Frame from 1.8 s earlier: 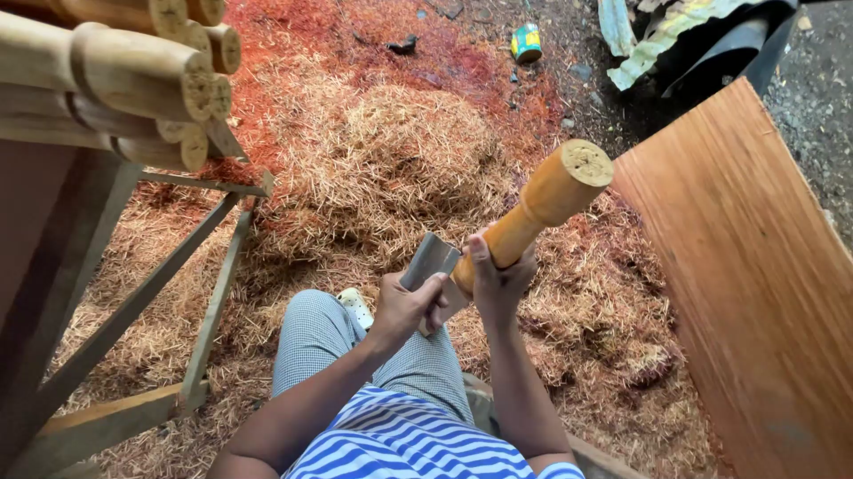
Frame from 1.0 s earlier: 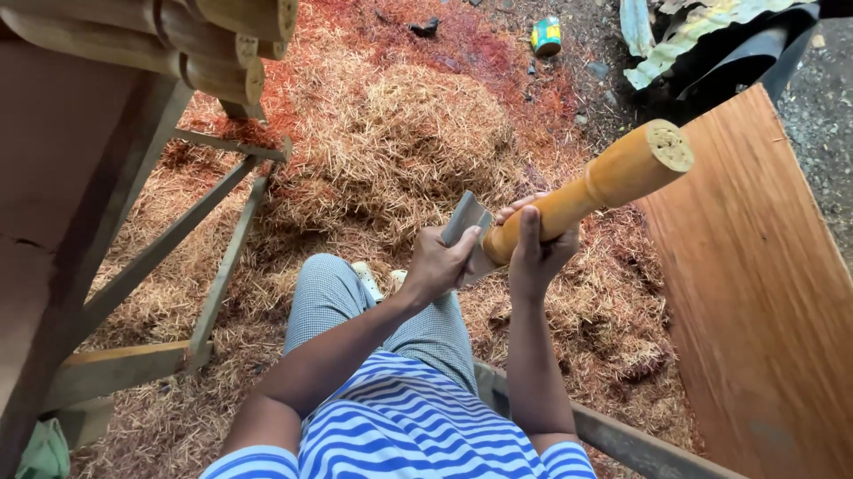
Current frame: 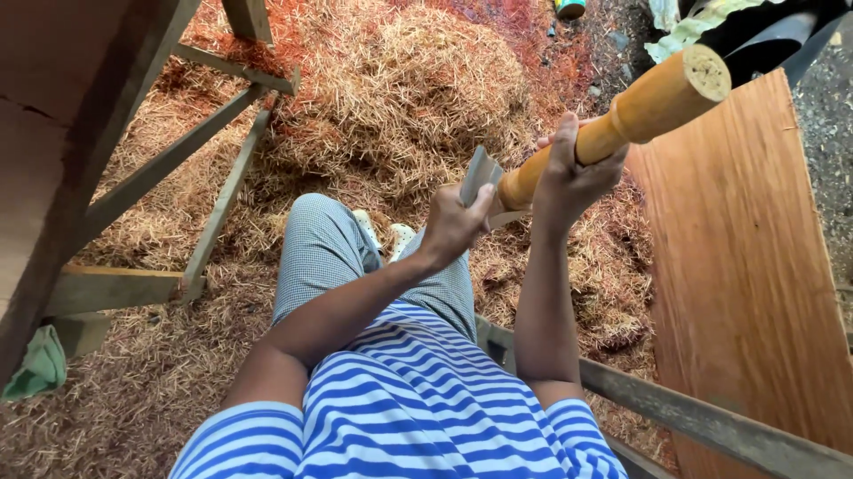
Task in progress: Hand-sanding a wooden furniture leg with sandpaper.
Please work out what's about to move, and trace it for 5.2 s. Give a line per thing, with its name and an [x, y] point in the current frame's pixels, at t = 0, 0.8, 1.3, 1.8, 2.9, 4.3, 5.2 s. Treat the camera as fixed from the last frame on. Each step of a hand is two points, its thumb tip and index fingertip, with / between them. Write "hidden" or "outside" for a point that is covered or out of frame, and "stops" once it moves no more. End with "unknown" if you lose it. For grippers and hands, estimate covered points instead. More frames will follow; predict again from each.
turned wooden furniture leg: [590, 142] [600, 145] [604, 144] [600, 146] [609, 153] [595, 166] [603, 161]
folded gray sandpaper: [481, 177] [493, 155] [500, 150] [500, 154] [507, 145] [493, 156] [493, 155]
left hand: [488, 188]/[490, 204] [500, 166]/[502, 186] [503, 162]/[505, 185] [506, 166]/[504, 188] [513, 159]/[508, 180] [498, 167]/[489, 190] [496, 167]/[496, 187]
right hand: [573, 117]/[588, 122] [585, 114]/[623, 109] [591, 113]/[614, 114] [594, 116]/[627, 114] [598, 125]/[615, 129] [577, 140]/[593, 142] [588, 132]/[597, 140]

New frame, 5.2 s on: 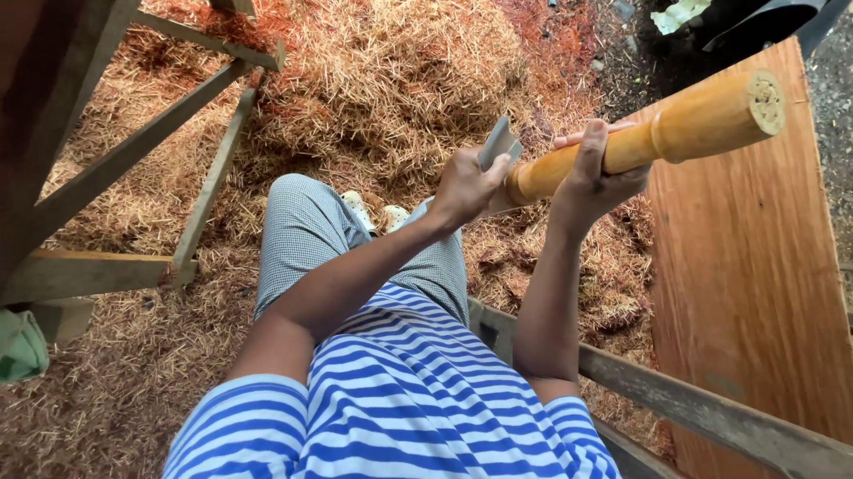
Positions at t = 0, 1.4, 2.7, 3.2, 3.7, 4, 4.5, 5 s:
folded gray sandpaper: [500, 144] [484, 145] [487, 156] [497, 153] [494, 154] [489, 155] stops
left hand: [503, 156]/[502, 176] [491, 155]/[492, 180] [492, 169]/[494, 189] [500, 171]/[492, 193] [499, 167]/[492, 191] [495, 171]/[494, 185] [493, 172]/[491, 189] [491, 177]/[491, 193]
right hand: [602, 122]/[611, 129] [588, 123]/[599, 132] [588, 125]/[597, 133] [600, 126]/[607, 132] [596, 134]/[607, 137] [589, 135]/[603, 136] [592, 136]/[603, 140] [600, 137]/[610, 140]

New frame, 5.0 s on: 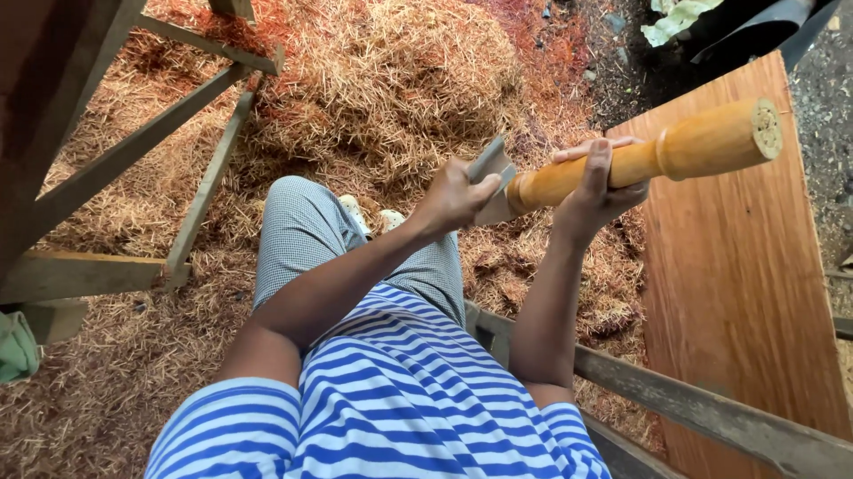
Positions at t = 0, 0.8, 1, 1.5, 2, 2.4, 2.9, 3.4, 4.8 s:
turned wooden furniture leg: [620, 165] [619, 169] [617, 169] [612, 170] [609, 168] [608, 164] [612, 155] [608, 149] [598, 151]
folded gray sandpaper: [490, 162] [498, 159] [485, 169] [481, 175] [472, 174] [481, 172] [490, 183] [487, 183] [481, 175]
left hand: [494, 178]/[494, 195] [502, 169]/[500, 185] [491, 182]/[490, 194] [487, 183]/[488, 200] [480, 183]/[477, 206] [486, 183]/[487, 203] [497, 193]/[497, 211] [496, 194]/[502, 205] [489, 186]/[494, 200]
right hand: [604, 141]/[614, 144] [605, 143]/[616, 146] [601, 144]/[614, 146] [597, 146]/[606, 147] [590, 145]/[600, 146] [590, 139]/[604, 141] [605, 126]/[613, 130] [597, 123]/[623, 120] [587, 123]/[607, 125]

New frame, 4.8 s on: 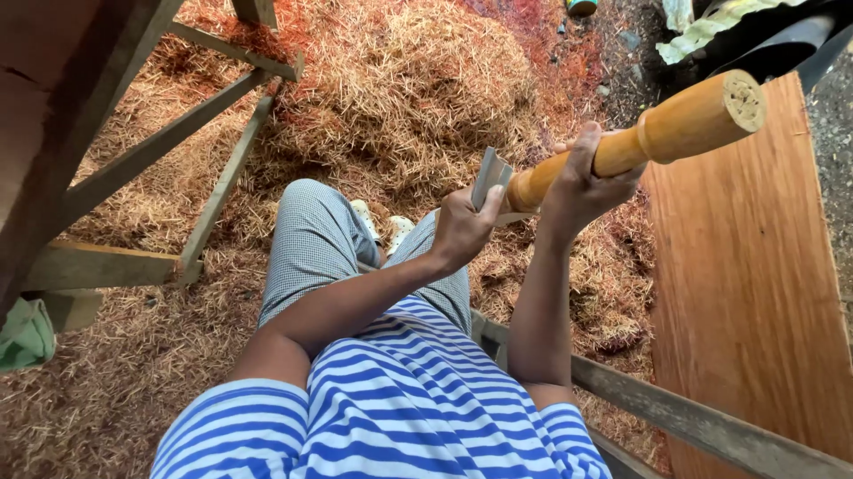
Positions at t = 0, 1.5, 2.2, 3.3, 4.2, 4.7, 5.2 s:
turned wooden furniture leg: [606, 156] [599, 164] [597, 168] stops
folded gray sandpaper: [490, 178] [475, 171] [487, 163] [487, 171] [499, 155] [487, 146] [488, 167]
left hand: [498, 189]/[503, 203] [482, 177]/[487, 194] [494, 170]/[496, 190] [493, 184]/[494, 193] [501, 165]/[496, 184] [496, 154]/[495, 176] [493, 176]/[495, 186]
right hand: [596, 128]/[615, 130] [584, 137]/[596, 145] [582, 140]/[595, 148] [583, 141]/[596, 147] [581, 151]/[606, 147] [578, 150]/[602, 143] [577, 148]/[597, 145]

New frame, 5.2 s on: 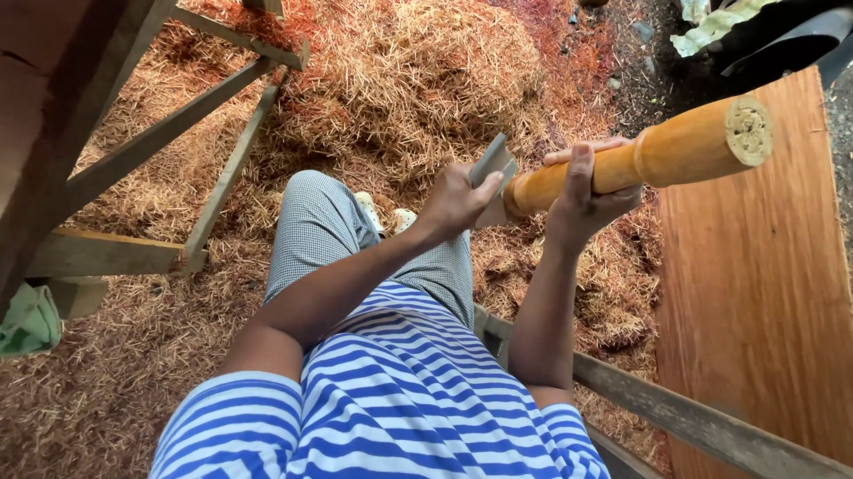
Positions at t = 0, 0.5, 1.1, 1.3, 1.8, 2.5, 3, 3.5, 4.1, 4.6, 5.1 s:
turned wooden furniture leg: [608, 169] [610, 168] [609, 155] [618, 152] [613, 155] [599, 163] [597, 162] [600, 168] [598, 166] [597, 171] [594, 175]
folded gray sandpaper: [493, 162] [498, 157] [500, 151] [495, 181] [492, 176] [491, 148] [493, 148] [494, 153] [498, 150] [505, 147] [507, 147]
left hand: [498, 172]/[500, 182] [503, 170]/[504, 188] [508, 162]/[508, 184] [502, 193]/[506, 209] [500, 187]/[505, 205] [495, 154]/[499, 176] [498, 155]/[496, 177] [499, 160]/[500, 179] [504, 162]/[502, 176] [510, 161]/[508, 180] [512, 163]/[502, 178]
right hand: [585, 145]/[606, 142] [591, 142]/[611, 142] [594, 127]/[611, 133] [607, 124]/[634, 121] [601, 126]/[615, 130] [586, 134]/[596, 139] [583, 134]/[593, 141] [585, 140]/[600, 145] [579, 138]/[591, 147] [577, 147]/[595, 148] [571, 150]/[596, 143]

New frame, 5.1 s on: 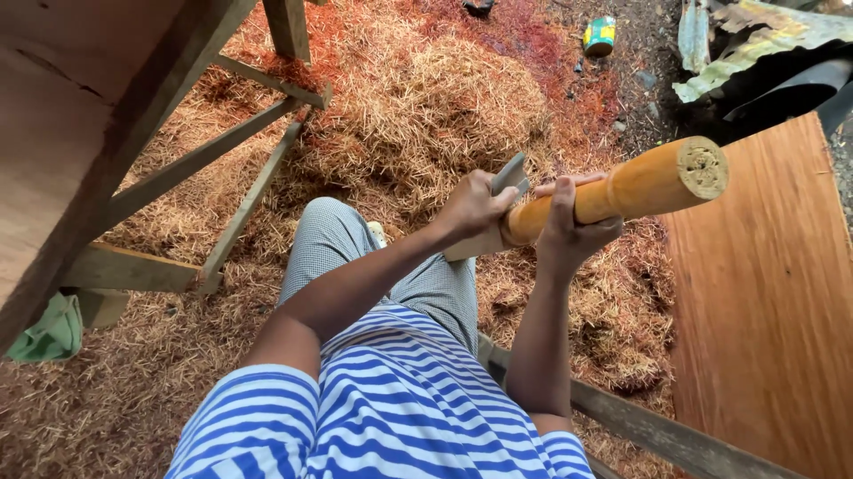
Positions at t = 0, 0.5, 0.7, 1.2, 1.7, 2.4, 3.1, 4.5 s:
turned wooden furniture leg: [588, 202] [595, 194] [601, 196] [604, 194] [598, 196] [600, 191] [607, 193] [591, 229]
folded gray sandpaper: [509, 177] [499, 185] [490, 210] [492, 203] [487, 203] [466, 226] [493, 217] [496, 218]
left hand: [514, 191]/[505, 206] [505, 196]/[505, 212] [498, 221]/[501, 233] [499, 215]/[502, 230] [493, 209]/[494, 229] [471, 238]/[468, 254] [500, 223]/[507, 194] [501, 227]/[504, 240]
right hand: [567, 179]/[590, 173] [579, 170]/[595, 174] [587, 168]/[601, 176] [587, 168]/[604, 175] [580, 170]/[597, 176] [585, 166]/[601, 169] [595, 167]/[605, 176] [590, 218]/[602, 205]

